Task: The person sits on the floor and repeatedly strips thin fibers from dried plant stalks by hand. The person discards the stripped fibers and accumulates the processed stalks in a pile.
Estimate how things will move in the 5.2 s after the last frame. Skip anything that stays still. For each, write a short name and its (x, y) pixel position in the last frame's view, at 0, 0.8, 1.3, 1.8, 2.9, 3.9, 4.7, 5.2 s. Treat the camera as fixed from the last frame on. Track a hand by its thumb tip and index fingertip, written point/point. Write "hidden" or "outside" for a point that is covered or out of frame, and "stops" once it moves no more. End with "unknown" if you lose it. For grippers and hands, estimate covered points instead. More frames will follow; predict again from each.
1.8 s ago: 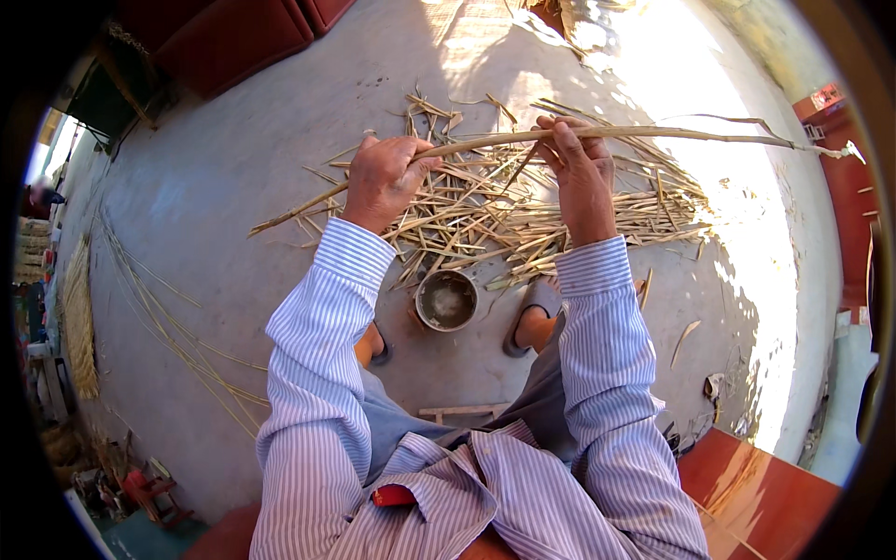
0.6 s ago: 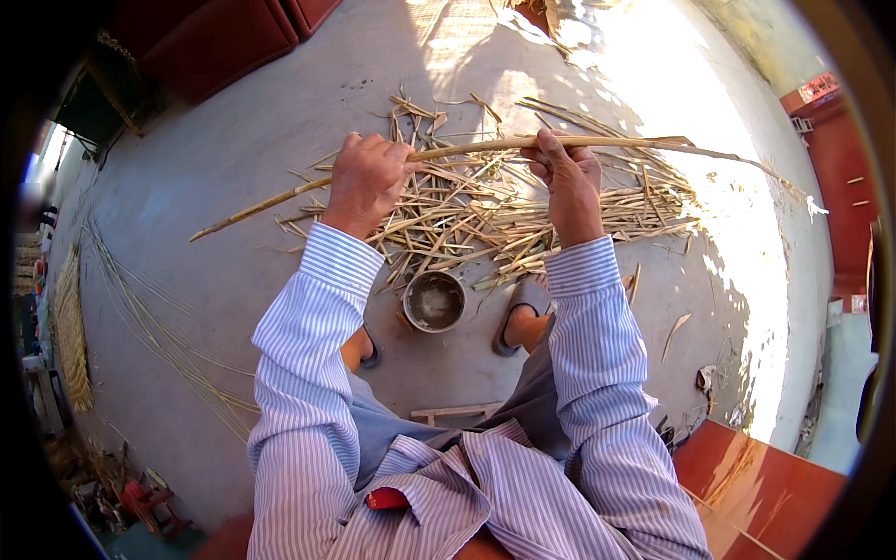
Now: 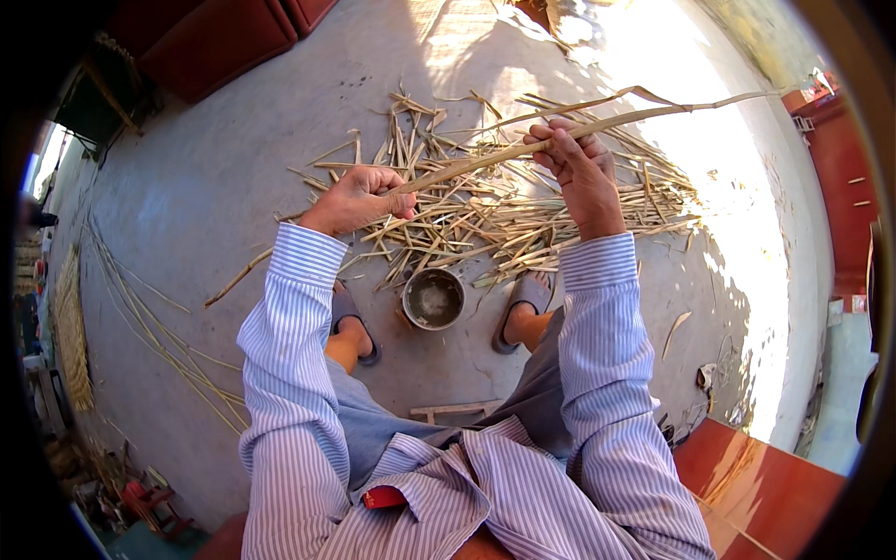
long dried plant stalk: (483, 161) (523, 138) (474, 145) (456, 159) (488, 155) (479, 147) (486, 146) (460, 153)
left hand: (416, 201)/(410, 200) (420, 184)/(407, 174) (395, 180)/(386, 172) (328, 138)/(306, 127) (427, 185)/(424, 188) (393, 173)/(385, 161) (435, 161)/(427, 151) (346, 106)/(323, 101)
right hand: (563, 129)/(552, 124) (506, 133)/(497, 136) (548, 123)/(537, 129) (550, 128)/(535, 134) (570, 128)/(552, 134) (547, 135)/(538, 135) (555, 131)/(536, 135) (562, 134)/(548, 144)

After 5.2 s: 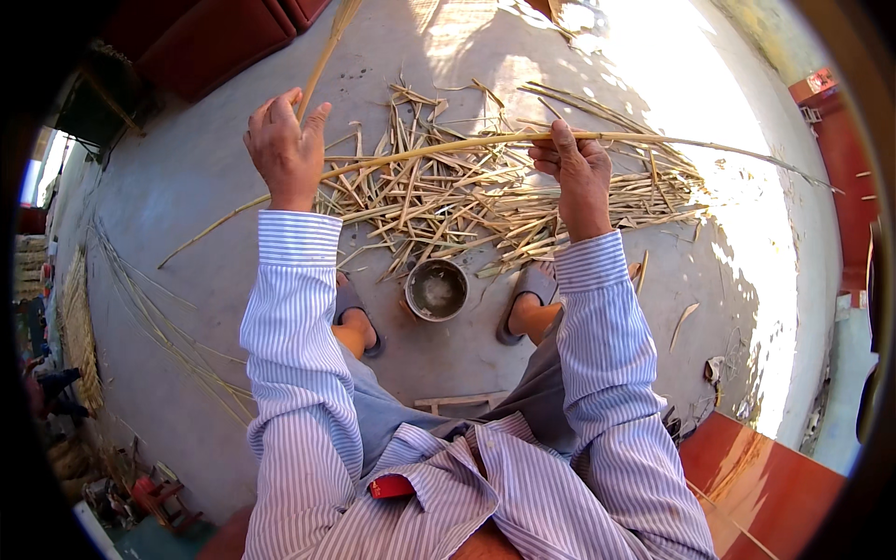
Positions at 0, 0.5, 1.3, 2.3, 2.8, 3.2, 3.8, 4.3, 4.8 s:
long dried plant stalk: (455, 144) (480, 143) (476, 144) (463, 149) (456, 129) (447, 129) (440, 139) (428, 154) (335, 173)
left hand: (337, 101)/(315, 97) (367, 165)/(356, 162) (451, 160)/(447, 155) (403, 145)/(385, 136) (367, 145)/(361, 145) (400, 147)/(390, 137) (412, 147)/(398, 136) (440, 159)/(429, 153) (419, 165)/(408, 158)
right hand: (559, 122)/(546, 133) (586, 117)/(575, 127) (536, 127)/(522, 132) (551, 124)/(536, 136) (552, 127)/(545, 117) (546, 121)/(535, 117) (540, 133)/(534, 131) (495, 140)/(486, 143) (465, 142)/(490, 119)

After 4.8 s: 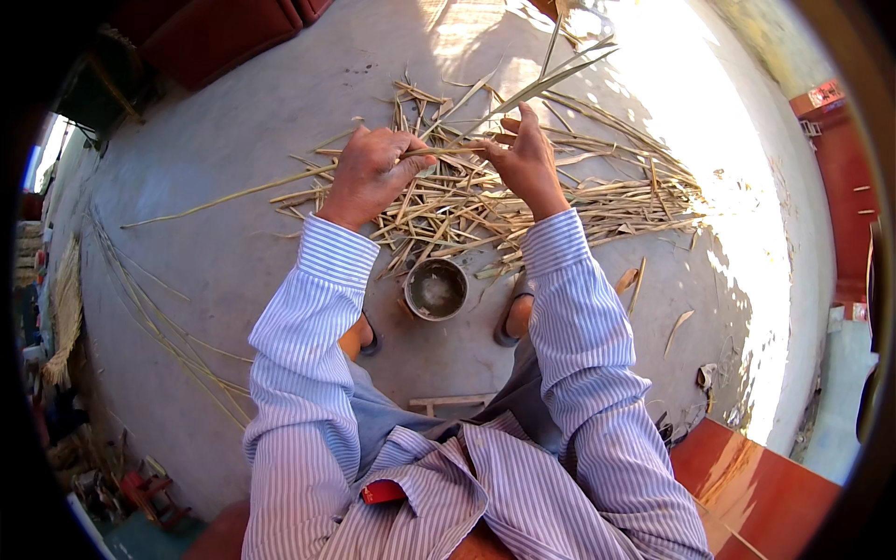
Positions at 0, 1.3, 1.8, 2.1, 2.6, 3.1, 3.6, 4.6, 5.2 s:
long dried plant stalk: (343, 167) (290, 192) (319, 169) (254, 197) (192, 271) (161, 327) (203, 319) hidden hidden
long dried plant stalk: hidden hidden hidden hidden hidden hidden hidden (594, 239) (626, 238)
left hand: (430, 162)/(418, 155) (406, 157)/(399, 151) (410, 152)/(397, 147) (347, 174)/(339, 169) (280, 257)/(279, 252) (192, 347)/(189, 342) (222, 323)/(221, 319) (425, 306)/(433, 299) (483, 240)/(474, 233)
right hand: (475, 141)/(500, 119) (505, 125)/(496, 114) (518, 123)/(515, 128) (603, 124)/(594, 128) (458, 186)/(474, 152) (441, 224)/(448, 191) (626, 185)/(624, 174) (563, 246)/(570, 250) (629, 232)/(622, 235)

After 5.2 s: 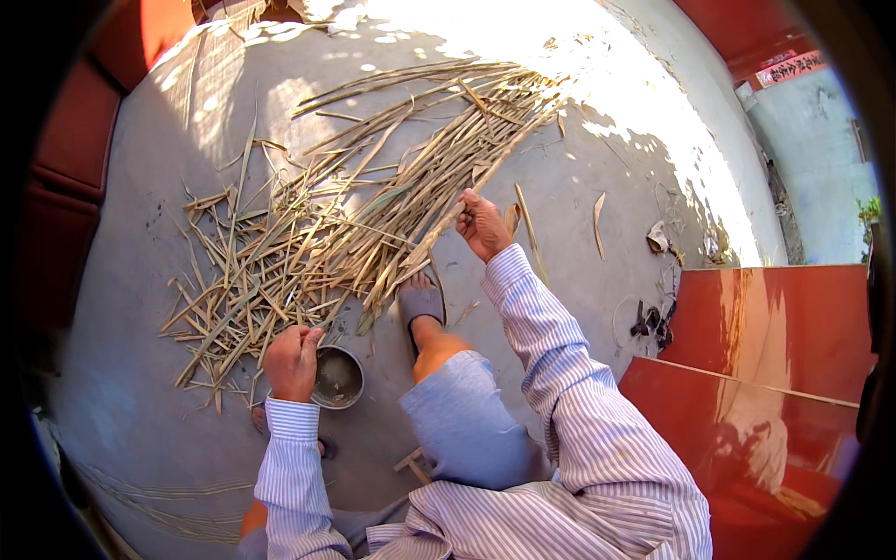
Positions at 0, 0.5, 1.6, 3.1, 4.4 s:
long dried plant stalk: (469, 200) (382, 251) (224, 278) (219, 302) (239, 306)
left hand: (316, 333)/(304, 332) (282, 343)/(263, 327) (125, 427)/(109, 425) (113, 453)/(100, 462) (73, 389)/(65, 385)
right hand: (468, 192)/(463, 201) (336, 238)/(328, 249) (326, 182)/(316, 188) (325, 184)/(318, 197) (306, 219)/(296, 231)

